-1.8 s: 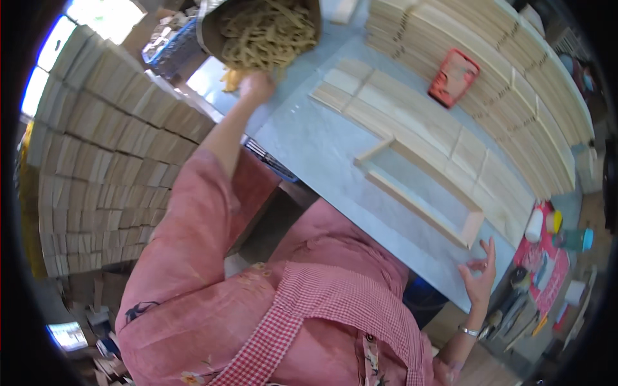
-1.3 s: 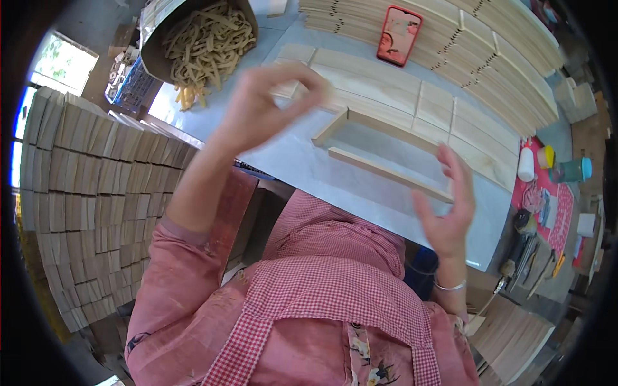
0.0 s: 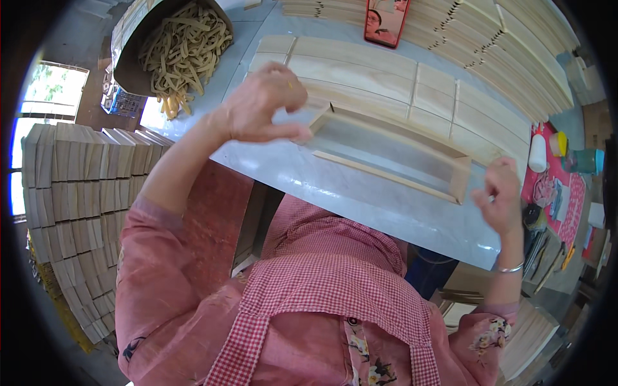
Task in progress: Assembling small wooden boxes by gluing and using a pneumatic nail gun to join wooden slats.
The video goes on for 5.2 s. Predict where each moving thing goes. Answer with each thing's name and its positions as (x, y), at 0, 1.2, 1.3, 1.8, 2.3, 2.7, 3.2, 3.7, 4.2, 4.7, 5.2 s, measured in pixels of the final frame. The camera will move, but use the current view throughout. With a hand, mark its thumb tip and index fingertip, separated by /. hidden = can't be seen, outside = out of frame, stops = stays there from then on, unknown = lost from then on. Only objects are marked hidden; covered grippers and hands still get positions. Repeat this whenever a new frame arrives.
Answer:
rectangular wooden box frame: (388, 152) (392, 155) (393, 154) (393, 151) (393, 167) (385, 170) (377, 173) (375, 178) (379, 175) (374, 169) (371, 173)
tan rubber band: (396, 145) (389, 170) (389, 172) hidden hidden hidden hidden hidden hidden hidden hidden
left hand: (309, 146)/(294, 119) (312, 162)/(312, 139) (314, 162)/(316, 141) (308, 147)/(321, 130) (303, 139)/(311, 132) (312, 135)/(314, 143) (302, 129)/(306, 126) (309, 126)/(316, 128) (310, 125)/(318, 127) (284, 161)/(292, 147) (282, 169)/(287, 159)
right hand: (461, 195)/(484, 197) (447, 211)/(461, 205) (444, 213)/(459, 211) (451, 203)/(455, 204) (467, 200)/(469, 202) (467, 175)/(456, 188) (460, 176)/(456, 186) (457, 176)/(453, 186) (447, 170)/(444, 174) (429, 214)/(428, 214) (423, 215)/(424, 213)

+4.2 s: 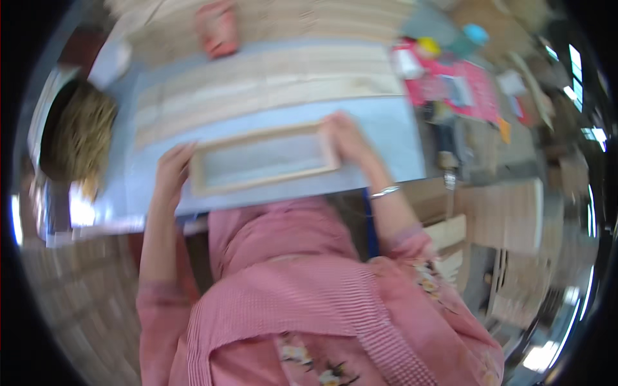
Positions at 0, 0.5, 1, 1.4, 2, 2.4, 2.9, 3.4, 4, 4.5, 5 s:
rectangular wooden box frame: (264, 158) (256, 156) (256, 160) (256, 168) (258, 161) (255, 161) (252, 161) (263, 146) (250, 155) (244, 150) (252, 151)
left hand: (189, 148)/(197, 149) (186, 190)/(188, 178) (186, 198)/(188, 189) (188, 207)/(187, 190) (202, 202)/(187, 153) (201, 207)/(187, 152) (180, 184)/(180, 158) (200, 188)/(193, 171) (198, 200)/(182, 147) (171, 174)/(178, 166) (192, 168)/(192, 179)
right hand: (319, 121)/(321, 126) (324, 162)/(325, 165) (319, 166)/(322, 165) (320, 175)/(321, 173) (319, 179)/(323, 122) (319, 180)/(314, 122) (314, 155)/(313, 140) (344, 133)/(346, 118) (323, 167)/(314, 112) (295, 121)/(297, 107) (196, 189)/(202, 177)

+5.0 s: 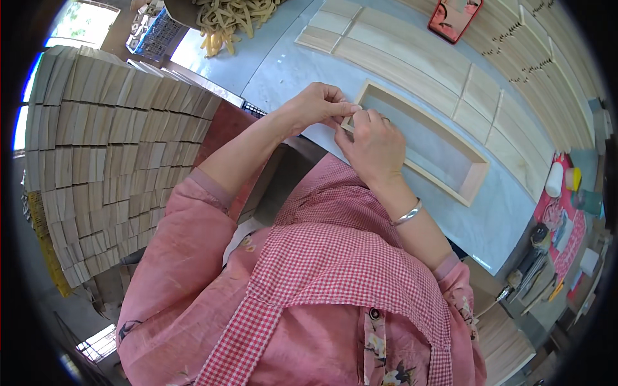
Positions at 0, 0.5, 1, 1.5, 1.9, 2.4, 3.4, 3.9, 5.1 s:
white glue bottle with red nozzle: (554, 179) (554, 179) (558, 182) (538, 192) (434, 153) (405, 147) (414, 112) (443, 135) (503, 207)
left hand: (352, 107)/(343, 115) (300, 106)/(305, 103) (278, 103)/(284, 93) (306, 117)/(307, 105) (332, 136)/(329, 116) (347, 134)/(346, 116) (348, 134)/(346, 117) (346, 133)/(345, 116) (338, 130)/(336, 114)
right hand: (341, 127)/(356, 123) (517, 147)/(531, 144) (556, 179)/(561, 192) (538, 203)/(551, 196) (426, 166)/(460, 135) (397, 160)/(427, 128) (406, 122)/(433, 97) (435, 143)/(465, 124) (496, 209)/(523, 209)

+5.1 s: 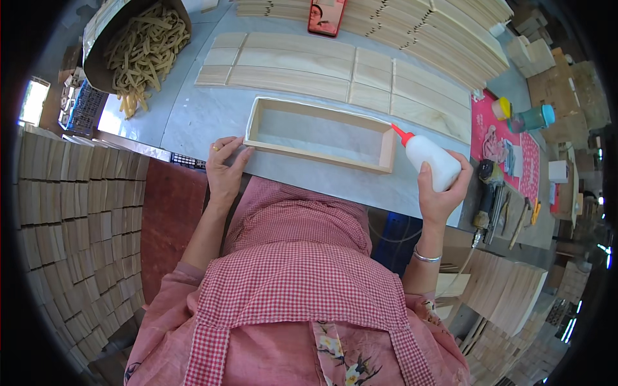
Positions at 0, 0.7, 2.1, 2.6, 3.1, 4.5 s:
white glue bottle with red nozzle: (430, 160) (430, 201) (362, 181) (403, 198) (430, 209) (480, 117)
left hand: (251, 152)/(245, 138) (249, 150)/(244, 137) (254, 150)/(250, 136) (252, 150)/(248, 135) (250, 150)/(245, 136) (218, 145)/(218, 140)
right hand: (423, 165)/(450, 152) (427, 208)/(453, 192) (358, 191)/(385, 165) (400, 206)/(427, 186) (426, 216)/(452, 202) (510, 189)/(515, 190)

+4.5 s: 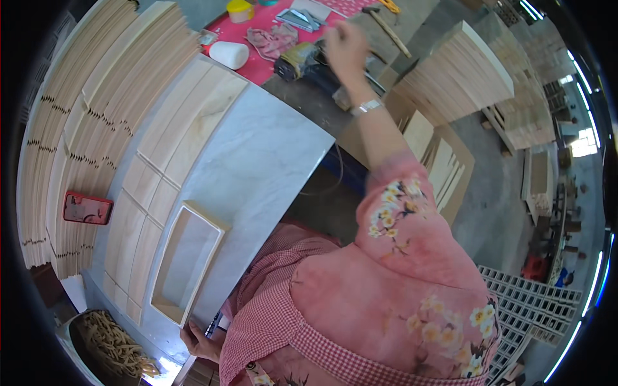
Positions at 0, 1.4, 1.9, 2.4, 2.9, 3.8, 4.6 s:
thin flat wooden panel: hidden (187, 298) (176, 283) (175, 281) (177, 277) (179, 277) (183, 264)
left hand: (188, 324)/(185, 321) (174, 312)/(155, 288) (172, 327)/(163, 317) (189, 315)/(180, 312) (186, 315)/(182, 313) (188, 318)/(183, 317) (187, 321)/(183, 320)
right hand: (334, 36)/(340, 29) (241, 311)/(210, 283) (242, 284)/(181, 255) (210, 247)/(157, 248) (212, 242)/(163, 241) (211, 243)/(169, 243) (239, 217)/(236, 218)

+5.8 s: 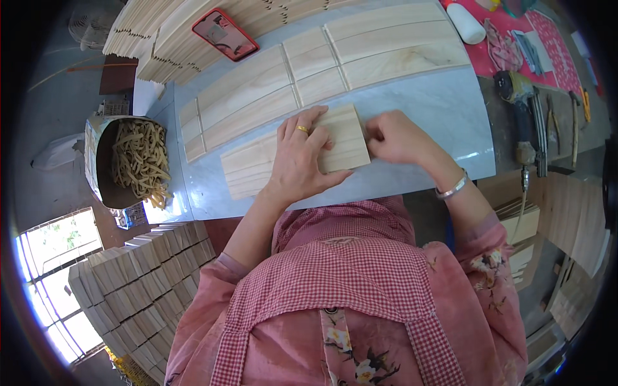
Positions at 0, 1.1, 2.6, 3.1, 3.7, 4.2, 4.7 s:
yellow pneumatic nail gun: (519, 108) (519, 108) (504, 129) (429, 183) (429, 166) (420, 158) (414, 134)
left hand: (344, 171)/(328, 148) (356, 160)/(337, 144) (364, 153)/(346, 134) (366, 151)/(356, 119) (366, 154)/(353, 123) stops
right hand: (377, 145)/(379, 148) (369, 118)/(369, 113) (495, 151)/(504, 153) (416, 212)/(427, 205) (410, 196)/(422, 202) (403, 185)/(416, 195) (405, 168)/(420, 177)

